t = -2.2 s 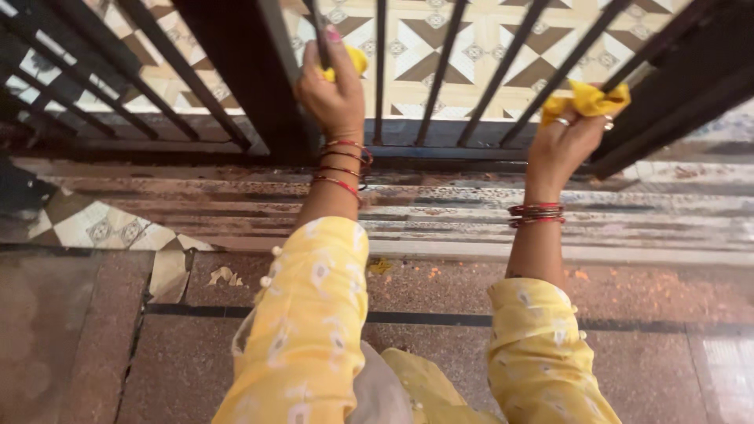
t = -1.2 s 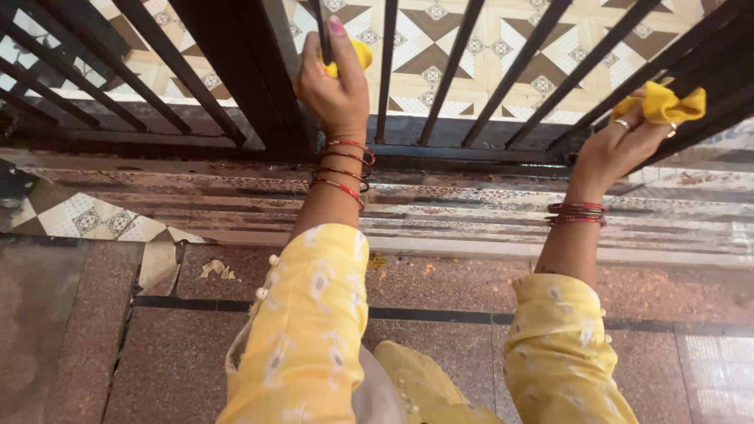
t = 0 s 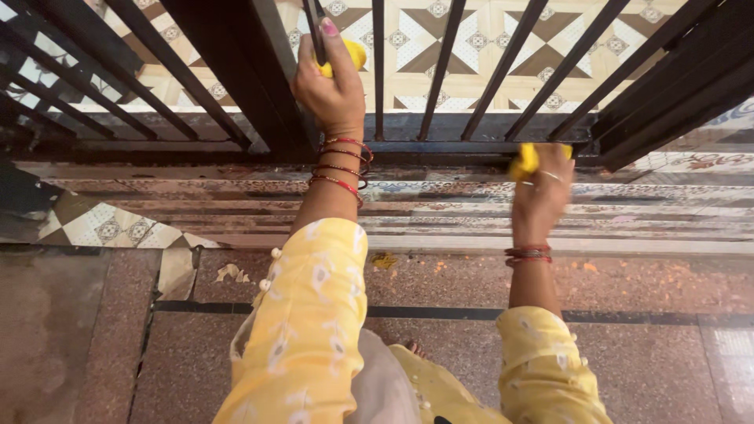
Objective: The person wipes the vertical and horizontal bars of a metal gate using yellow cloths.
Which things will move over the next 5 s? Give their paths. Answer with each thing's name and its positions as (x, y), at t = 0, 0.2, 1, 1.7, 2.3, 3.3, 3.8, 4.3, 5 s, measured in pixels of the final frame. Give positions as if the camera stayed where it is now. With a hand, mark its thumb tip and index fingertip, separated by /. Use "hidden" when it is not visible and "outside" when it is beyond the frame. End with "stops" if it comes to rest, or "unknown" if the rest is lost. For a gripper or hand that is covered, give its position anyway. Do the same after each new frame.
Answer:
yellow cloth: (534, 160) (476, 155) (447, 172) (517, 119) (638, 99) (657, 91) (587, 134) (536, 83) (516, 104)
left hand: (328, 31)/(341, 50) (328, 32)/(340, 49) (325, 29)/(337, 51) (328, 31)/(335, 39) (330, 30)/(340, 52) (324, 27)/(335, 46) (326, 28)/(337, 35) (326, 29)/(335, 38) (317, 25)/(332, 44)
right hand: (536, 167)/(545, 147) (447, 159)/(461, 140) (453, 186)/(434, 166) (499, 131)/(503, 113) (631, 105)/(654, 89) (632, 97)/(639, 94) (582, 148)/(598, 145) (531, 99)/(538, 94) (516, 125)/(530, 111)

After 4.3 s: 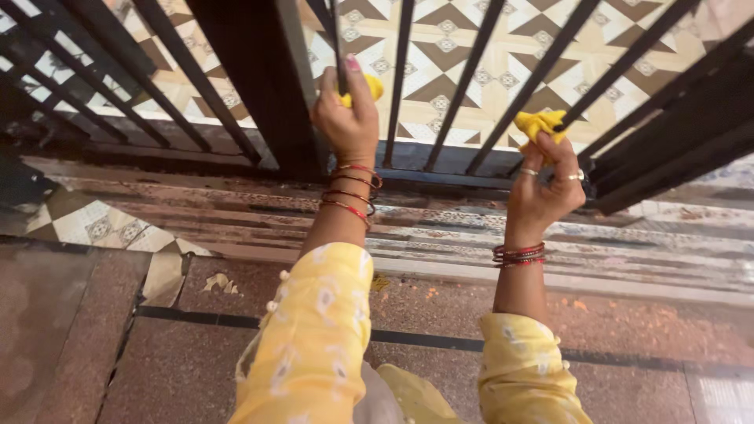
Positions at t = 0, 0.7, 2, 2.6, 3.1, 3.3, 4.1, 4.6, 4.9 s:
yellow cloth: (541, 126) (522, 144) (427, 135) (428, 152) (396, 134) (399, 149) (435, 182) (513, 175) (510, 178)
right hand: (535, 140)/(542, 136) (521, 163)/(534, 151) (428, 152)/(429, 141) (425, 167)/(425, 158) (390, 155)/(386, 143) (397, 181)/(386, 164) (443, 197)/(439, 186) (492, 188)/(493, 173) (485, 193)/(483, 175)

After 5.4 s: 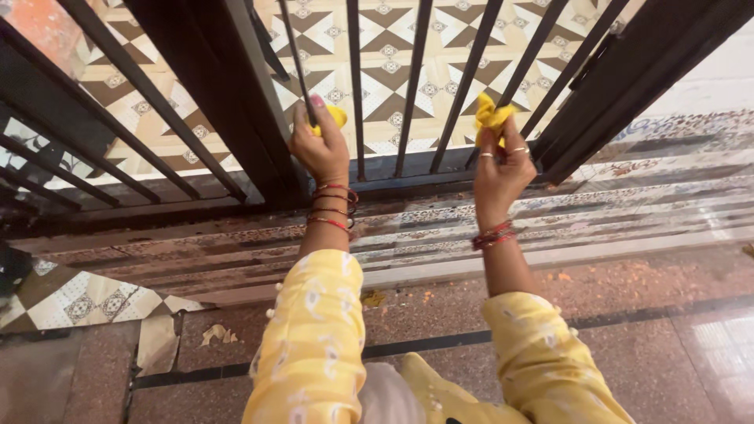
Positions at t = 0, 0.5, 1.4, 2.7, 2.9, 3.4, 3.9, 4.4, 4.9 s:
yellow cloth: (492, 117) (498, 161) (556, 158) (475, 175) (408, 177) (383, 178) (544, 190) (543, 146) (532, 124)
right hand: (491, 130)/(501, 118) (502, 165)/(504, 161) (556, 157)/(558, 154) (466, 193)/(461, 170) (400, 203)/(393, 184) (385, 202)/(382, 193) (540, 190)/(545, 182) (538, 153)/(546, 143) (531, 133)/(534, 124)

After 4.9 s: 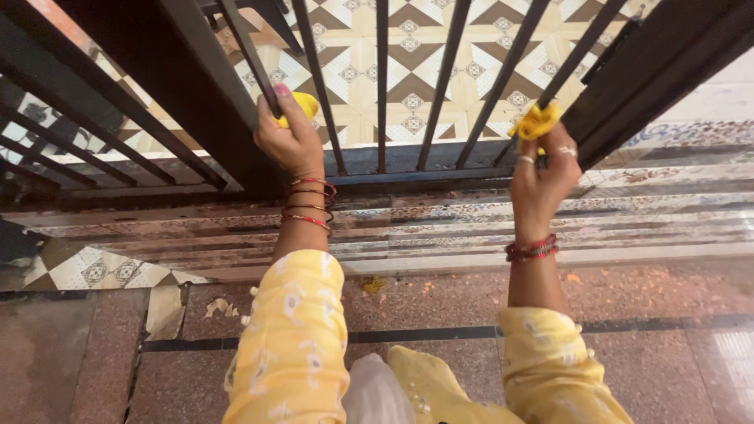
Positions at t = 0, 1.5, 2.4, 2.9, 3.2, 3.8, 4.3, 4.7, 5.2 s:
yellow cloth: (302, 107) (314, 110) (320, 113) (300, 135) (301, 174) (344, 152) (331, 179) (290, 144) (306, 179)
yellow cloth: (536, 122) (477, 159) (441, 139) (420, 162) (382, 148) (390, 175) stops
left hand: (279, 86)/(289, 91) (298, 92)/(306, 102) (306, 95)/(313, 106) (311, 143)/(291, 124) (314, 192)/(293, 165) (369, 172)/(321, 142) (325, 179)/(315, 158) (295, 145)/(270, 122) (305, 176)/(296, 163)
right hand: (534, 133)/(538, 122) (467, 161)/(472, 160) (439, 136)/(444, 137) (418, 172)/(425, 160) (384, 147)/(390, 135) (399, 180)/(393, 166) (400, 173)/(398, 168) (402, 175)/(403, 173) (402, 172)/(401, 166)

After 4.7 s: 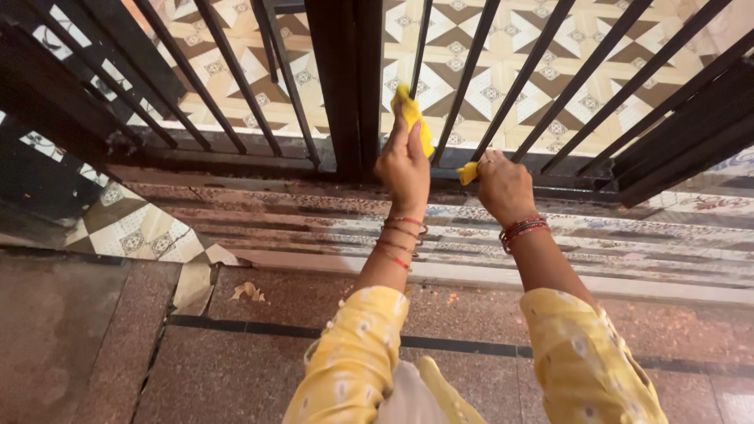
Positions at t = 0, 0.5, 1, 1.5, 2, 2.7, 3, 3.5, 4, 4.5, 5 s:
yellow cloth: (413, 119) (407, 158) (452, 131) (426, 130) (421, 147) (423, 141) (420, 142) (427, 140) (423, 137) (432, 141) (434, 146)
yellow cloth: (471, 172) (472, 167) (473, 170) (471, 168) (471, 164) (479, 135) (475, 172) (525, 141) (596, 131) (558, 151) (648, 124)
left hand: (417, 121)/(399, 96) (408, 155)/(399, 142) (455, 132)/(443, 115) (429, 154)/(418, 126) (427, 159)/(420, 140) (430, 162)/(428, 158) (429, 162)/(427, 157) (428, 158)/(430, 158) stops
right hand: (487, 168)/(487, 167) (487, 165)/(485, 160) (488, 171)/(484, 160) (487, 170)/(485, 159) (487, 165)/(484, 146) (481, 147)/(483, 130) (482, 181)/(480, 170) (530, 149)/(532, 140) (598, 143)/(600, 129) (565, 160)/(567, 148) (648, 140)/(657, 127)

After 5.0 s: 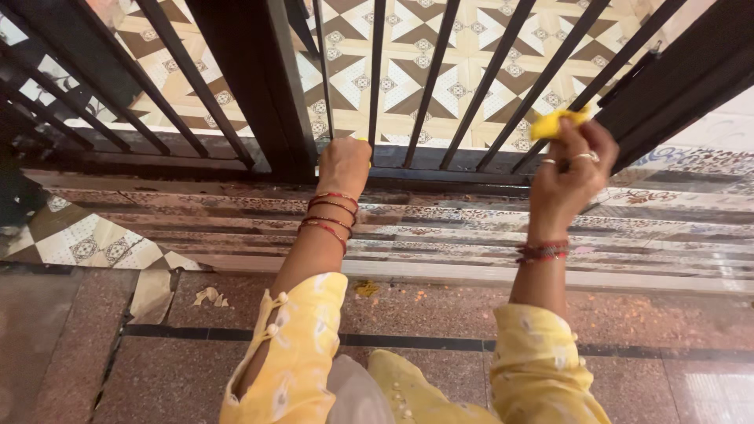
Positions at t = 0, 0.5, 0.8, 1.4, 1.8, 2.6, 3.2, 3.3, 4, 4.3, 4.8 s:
yellow cloth: (366, 148) (364, 151) (363, 156) (364, 159) (366, 150) (358, 143) (357, 167) (356, 163) (355, 160) (356, 160) (358, 152)
yellow cloth: (557, 122) (511, 166) (598, 133) (541, 186) (451, 179) (391, 171) (576, 143) (571, 136) (547, 135) (518, 139) (515, 151)
right hand: (560, 138)/(565, 126) (521, 179)/(519, 166) (600, 154)/(601, 137) (542, 201)/(544, 187) (446, 192)/(446, 171) (400, 189)/(397, 174) (570, 158)/(596, 140) (562, 150)/(586, 133) (542, 147)/(559, 127) (527, 143)/(531, 128) (512, 154)/(521, 140)

